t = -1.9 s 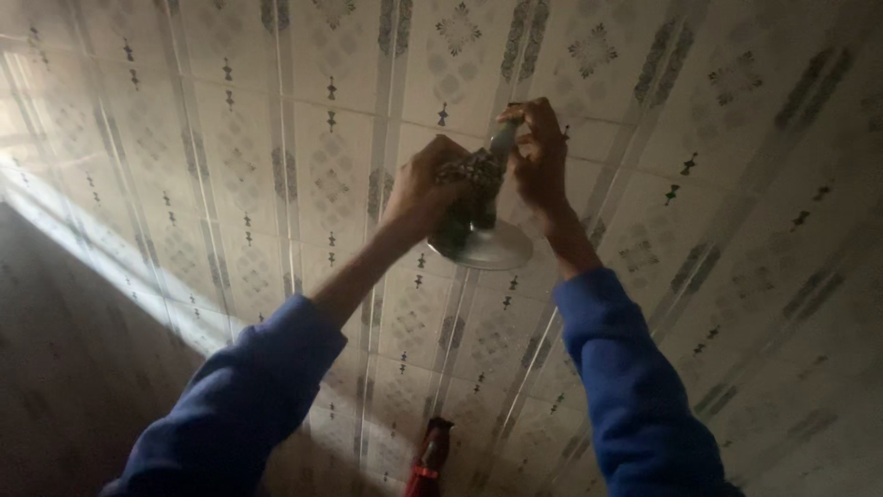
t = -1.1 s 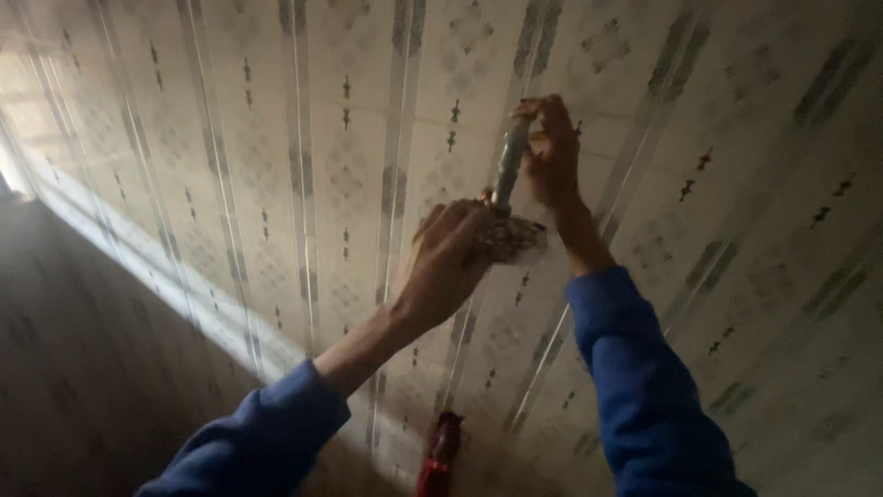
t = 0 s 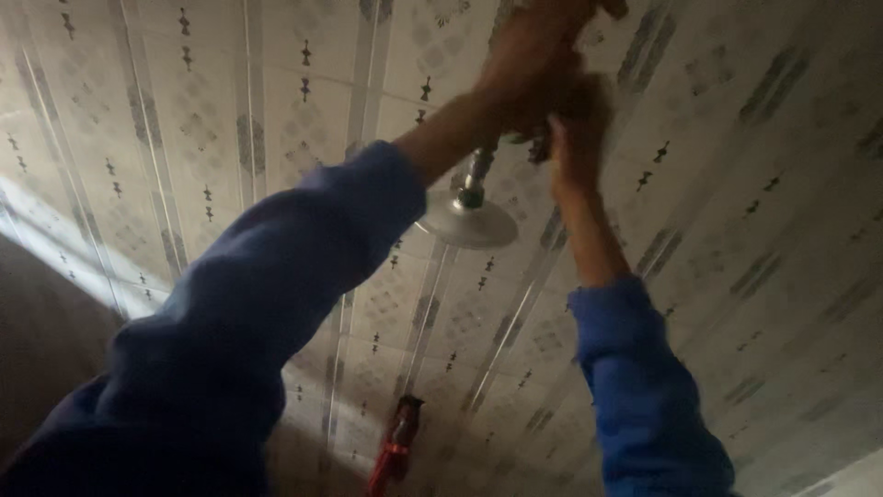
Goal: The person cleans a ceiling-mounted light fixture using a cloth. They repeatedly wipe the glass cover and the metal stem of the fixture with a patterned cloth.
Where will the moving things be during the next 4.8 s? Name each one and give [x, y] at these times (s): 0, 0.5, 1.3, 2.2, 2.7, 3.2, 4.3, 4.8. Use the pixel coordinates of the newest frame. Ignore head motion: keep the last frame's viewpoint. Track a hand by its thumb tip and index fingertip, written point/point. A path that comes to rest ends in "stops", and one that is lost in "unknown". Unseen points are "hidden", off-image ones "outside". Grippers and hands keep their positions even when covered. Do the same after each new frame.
dark patterned cloth: [552, 117] [479, 83] [512, 202] [497, 203] [494, 219] [491, 238] [452, 230] [432, 248]
left hand: [575, 61]/[605, 24] [603, 74]/[598, 52] [587, 64]/[561, 54] [563, 150]/[527, 136] [563, 151]/[531, 129] [565, 154]/[534, 131] [559, 148]/[530, 127] [574, 112]/[546, 94]
right hand: [557, 101]/[552, 95] [505, 89]/[511, 60] [495, 208]/[516, 171] [497, 207]/[492, 190] [400, 259]/[411, 241] [501, 236]/[489, 231] [458, 226]/[453, 225] [432, 260]/[433, 250]

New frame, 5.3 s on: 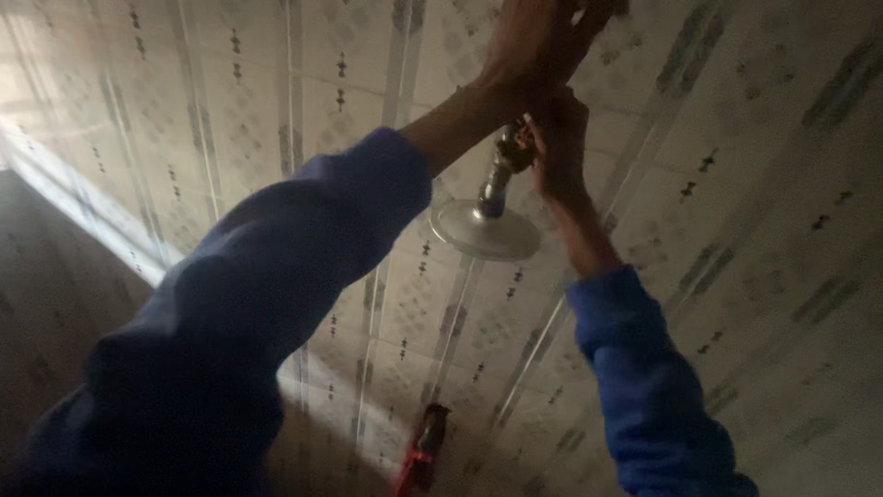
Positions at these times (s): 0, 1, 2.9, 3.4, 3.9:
dark patterned cloth: [519, 142] [544, 122] [651, 104] [515, 146] [525, 149]
right hand: [529, 97]/[527, 105] [517, 73]/[504, 63] [673, 88]/[664, 68] [506, 136]/[529, 93] [511, 108]/[529, 84]

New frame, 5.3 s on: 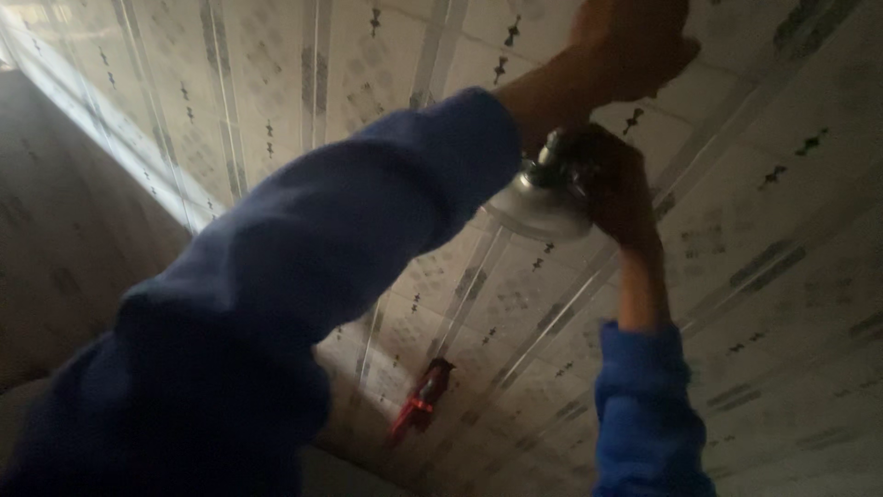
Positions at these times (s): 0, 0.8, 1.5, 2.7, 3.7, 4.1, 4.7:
dark patterned cloth: [574, 163] [572, 164] [554, 170] [564, 230] [484, 234] [589, 203] [608, 269]
left hand: [692, 42]/[671, 43] [685, 40]/[657, 22] [678, 46]/[659, 26] [679, 63]/[654, 38] [669, 75]/[634, 60] [672, 76]/[660, 48] [678, 82]/[672, 50]
right hand: [565, 153]/[550, 144] [576, 163]/[570, 135] [539, 159]/[542, 133] [596, 235]/[573, 228] [462, 245]/[483, 217] [613, 208]/[598, 191] [609, 279]/[607, 247]

